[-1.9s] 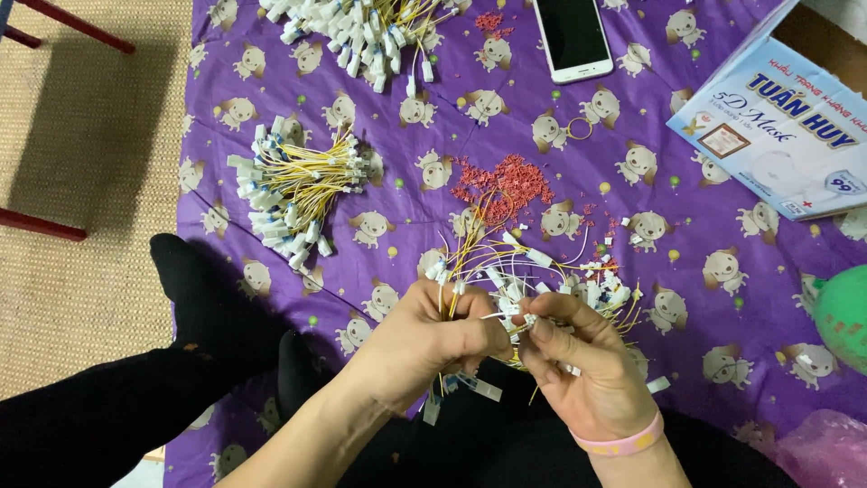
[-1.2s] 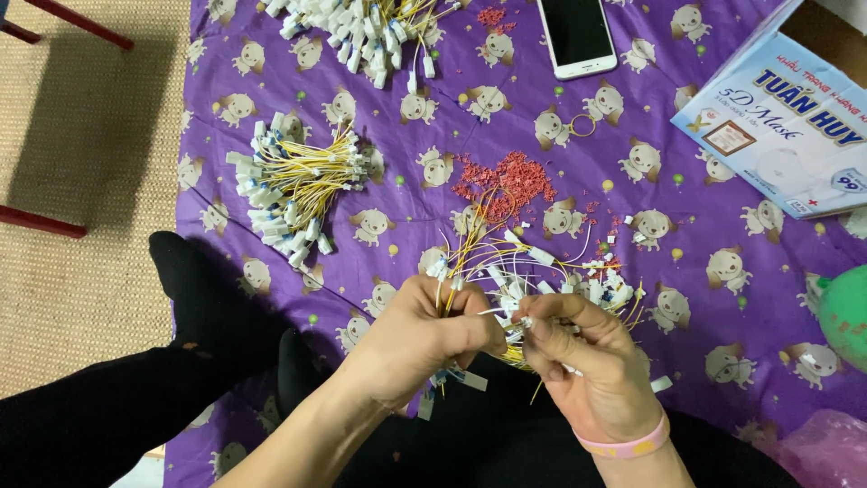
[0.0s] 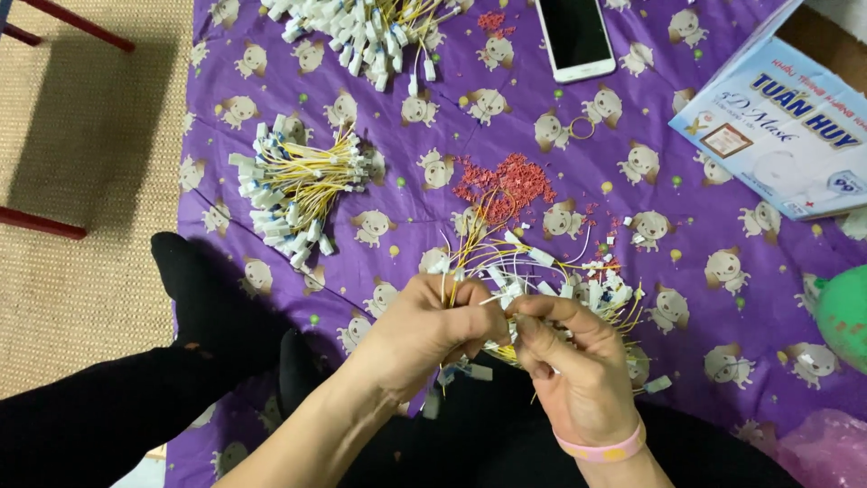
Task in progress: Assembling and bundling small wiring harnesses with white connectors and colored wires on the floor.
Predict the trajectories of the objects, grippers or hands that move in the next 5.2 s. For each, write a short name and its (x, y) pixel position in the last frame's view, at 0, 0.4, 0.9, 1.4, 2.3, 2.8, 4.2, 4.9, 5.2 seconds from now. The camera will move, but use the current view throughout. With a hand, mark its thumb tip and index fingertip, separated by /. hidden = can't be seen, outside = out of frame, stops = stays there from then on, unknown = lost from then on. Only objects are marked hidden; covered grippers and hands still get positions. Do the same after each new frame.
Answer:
bunch of yellow and white wire harnesses: (450, 306) (450, 304) (453, 305) (421, 283) (416, 278) (453, 319) (437, 307) (448, 318) (448, 318)
handful of small white connectors: hidden hidden hidden (592, 340) (495, 388) (574, 371) (549, 347) (566, 372) (568, 359)
single yellow and white wire harness: hidden hidden hidden hidden (453, 331) (471, 371) (427, 357) (436, 375) (436, 375)
left hand: (496, 327)/(492, 339) (505, 321)/(505, 336) (505, 322)/(505, 339) (424, 287)/(409, 290) (463, 275)/(467, 284) (501, 348)/(490, 363) (484, 321)/(458, 338) (497, 344)/(487, 357) (500, 342)/(473, 356)
right hand: (532, 329)/(527, 310) (539, 320)/(537, 301) (536, 325)/(529, 306) (597, 282)/(560, 281) (446, 404)/(434, 391) (546, 315)/(526, 311) (553, 294)/(528, 290) (545, 331)/(526, 304) (541, 330)/(523, 307)

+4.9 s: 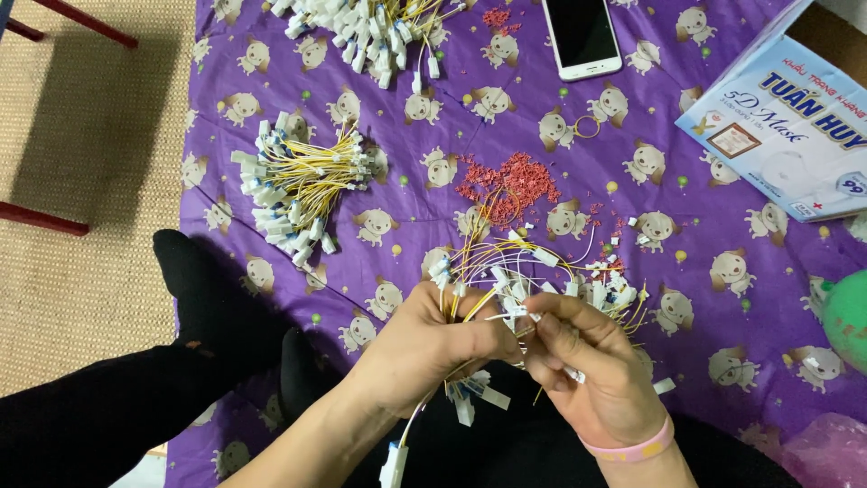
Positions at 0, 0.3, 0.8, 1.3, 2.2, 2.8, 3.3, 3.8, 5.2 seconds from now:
bunch of yellow and white wire harnesses: (452, 316) (452, 316) (452, 313) (444, 287) (451, 291) (423, 266) (467, 318) (467, 317) (488, 342)
handful of small white connectors: (572, 371) (574, 358) (577, 347) (581, 359) (532, 383) (503, 398) hidden hidden hidden
single yellow and white wire harness: (440, 373) (440, 373) (439, 373) (428, 352) hidden hidden hidden hidden hidden
single yellow and white wire harness: hidden hidden hidden hidden (478, 323) (452, 332) (483, 324) (483, 322) (498, 343)
left hand: (503, 343)/(492, 356) (505, 340)/(478, 355) (499, 342)/(489, 356) (475, 283)/(486, 324) (480, 304)/(482, 319) (461, 261)/(474, 272) (500, 347)/(500, 354) (499, 344)/(495, 352) (516, 363)/(511, 368)
right hand: (550, 329)/(531, 303) (546, 329)/(528, 306) (543, 339)/(536, 318) (559, 305)/(540, 286) (485, 338)/(465, 338) (451, 416)/(440, 420) (551, 314)/(534, 313) (552, 311)/(536, 307) (544, 309)/(531, 331)

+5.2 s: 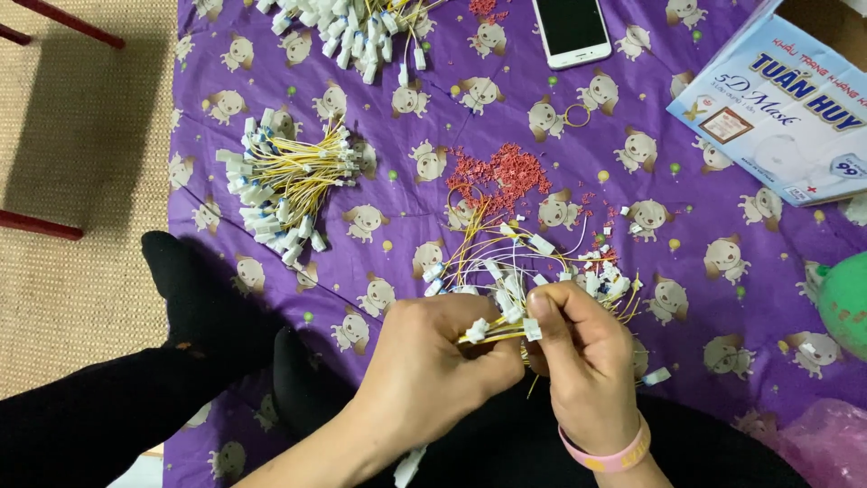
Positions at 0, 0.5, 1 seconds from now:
bunch of yellow and white wire harnesses: (477, 339) (464, 323) (456, 315)
single yellow and white wire harness: (488, 340) (464, 335) (453, 346)
left hand: (505, 360)/(501, 365) (505, 344)/(492, 357) (500, 339)/(491, 350)
right hand: (533, 305)/(522, 327) (536, 301)/(524, 321) (552, 288)/(529, 306)

